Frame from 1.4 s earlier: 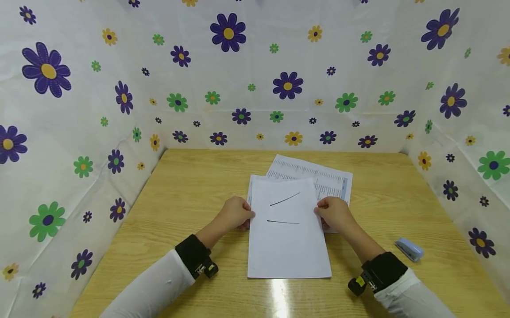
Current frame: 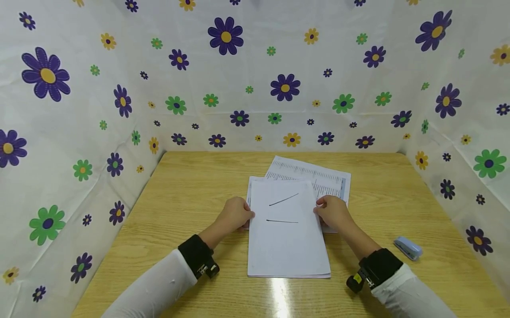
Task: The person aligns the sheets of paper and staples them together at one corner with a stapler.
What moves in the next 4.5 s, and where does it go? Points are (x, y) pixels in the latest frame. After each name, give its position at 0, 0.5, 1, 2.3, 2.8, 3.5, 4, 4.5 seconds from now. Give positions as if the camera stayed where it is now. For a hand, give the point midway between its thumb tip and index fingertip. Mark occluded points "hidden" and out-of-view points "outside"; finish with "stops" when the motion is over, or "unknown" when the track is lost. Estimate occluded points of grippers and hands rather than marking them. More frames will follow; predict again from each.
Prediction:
left hand: (244, 213) (243, 212) (243, 210) (267, 174) (266, 167) (268, 166) (264, 164) (268, 163)
right hand: (304, 204) (304, 205) (306, 206) (339, 189) (344, 190) (341, 191) stops

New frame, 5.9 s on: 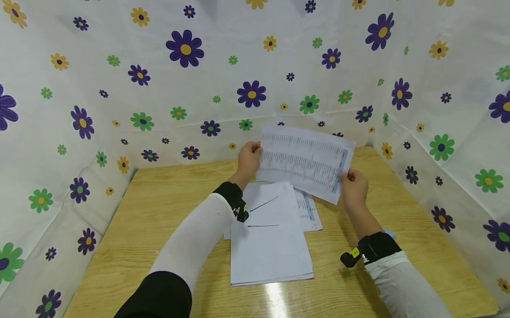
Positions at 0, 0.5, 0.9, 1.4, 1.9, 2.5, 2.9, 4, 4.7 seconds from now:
printed sheet with blue band: (304, 162) (303, 154) (296, 152) (287, 151) (280, 145) (272, 148) (268, 149) (265, 191) (263, 201)
left hand: (253, 148) (252, 138) (244, 131) (231, 135) (233, 146) (256, 162) (249, 162) (239, 190) (227, 193)
right hand: (329, 171) (331, 166) (323, 165) (314, 169) (304, 170) (293, 177) (294, 175) (281, 176) (280, 189)

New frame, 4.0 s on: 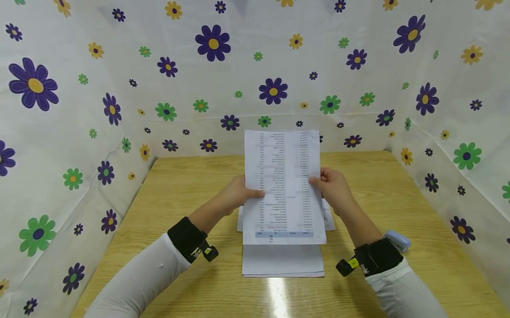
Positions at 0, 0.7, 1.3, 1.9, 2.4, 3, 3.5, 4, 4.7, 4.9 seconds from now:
printed sheet with blue band: (283, 187) (280, 197) (281, 213) (281, 224) stops
left hand: (257, 185) (244, 187) (243, 203) (242, 215) (242, 220) (240, 221) (239, 221) (239, 219) (247, 191) (255, 185)
right hand: (299, 174) (297, 186) (297, 202) (298, 213) (298, 218) (297, 219) (297, 219) (298, 216) (313, 196) (316, 195)

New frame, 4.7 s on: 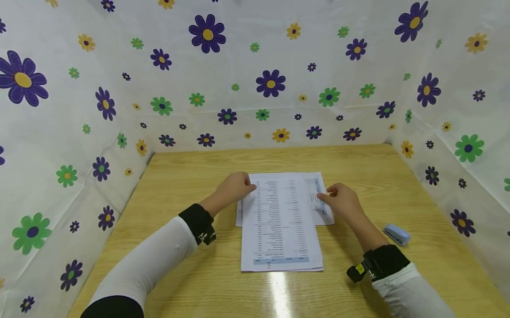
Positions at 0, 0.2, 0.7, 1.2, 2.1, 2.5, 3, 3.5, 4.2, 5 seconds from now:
printed sheet with blue band: (315, 198) (315, 198) (315, 198) (328, 195) (318, 185) (309, 171) (308, 165) (308, 164) (308, 160) (301, 137)
left hand: (245, 187) (253, 180) (267, 172) (264, 173) (260, 167) (258, 162) (260, 159) (262, 158) (264, 153) (258, 138)
right hand: (311, 191) (315, 190) (317, 192) (318, 194) (320, 190) (326, 184) (310, 182) (308, 181) (317, 166) (318, 140)

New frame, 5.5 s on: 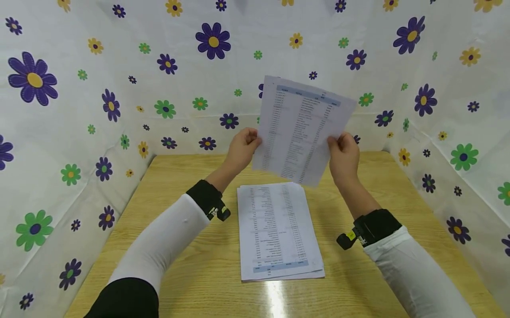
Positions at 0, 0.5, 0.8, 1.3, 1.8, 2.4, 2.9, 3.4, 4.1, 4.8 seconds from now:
printed sheet with blue band: (300, 133) (291, 146) (286, 156) (276, 173) (272, 189) (274, 208) (276, 218) (277, 225) (278, 228) (278, 229)
left hand: (252, 139) (247, 146) (244, 147) (235, 165) (230, 184) (233, 206) (233, 215) (236, 221) (236, 224) (237, 226)
right hand: (317, 137) (311, 143) (307, 149) (298, 161) (292, 171) (291, 188) (290, 199) (290, 208) (291, 212) (291, 214)

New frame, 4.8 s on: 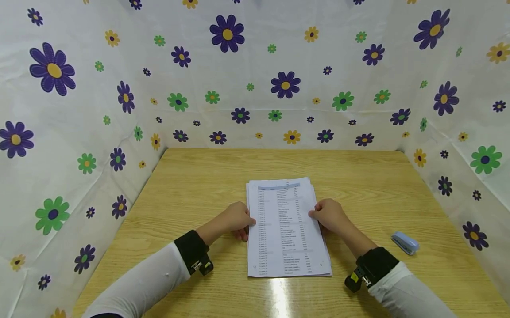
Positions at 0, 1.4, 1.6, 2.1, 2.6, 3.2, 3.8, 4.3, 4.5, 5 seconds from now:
printed sheet with blue band: (286, 226) (286, 226) (286, 226) (287, 227) (288, 227) (285, 228) (283, 208) (287, 173) (290, 160) (287, 178)
stack of paper sheets: hidden (286, 226) (286, 226) (287, 227) (288, 227) (285, 228) (283, 208) (287, 172) (291, 158) (287, 176)
left hand: (245, 221) (241, 210) (240, 208) (240, 202) (244, 204) (248, 207) (245, 188) (243, 162) (243, 153) (246, 169)
right hand: (300, 211) (312, 200) (313, 201) (309, 201) (308, 202) (301, 205) (303, 189) (312, 162) (316, 154) (307, 173)

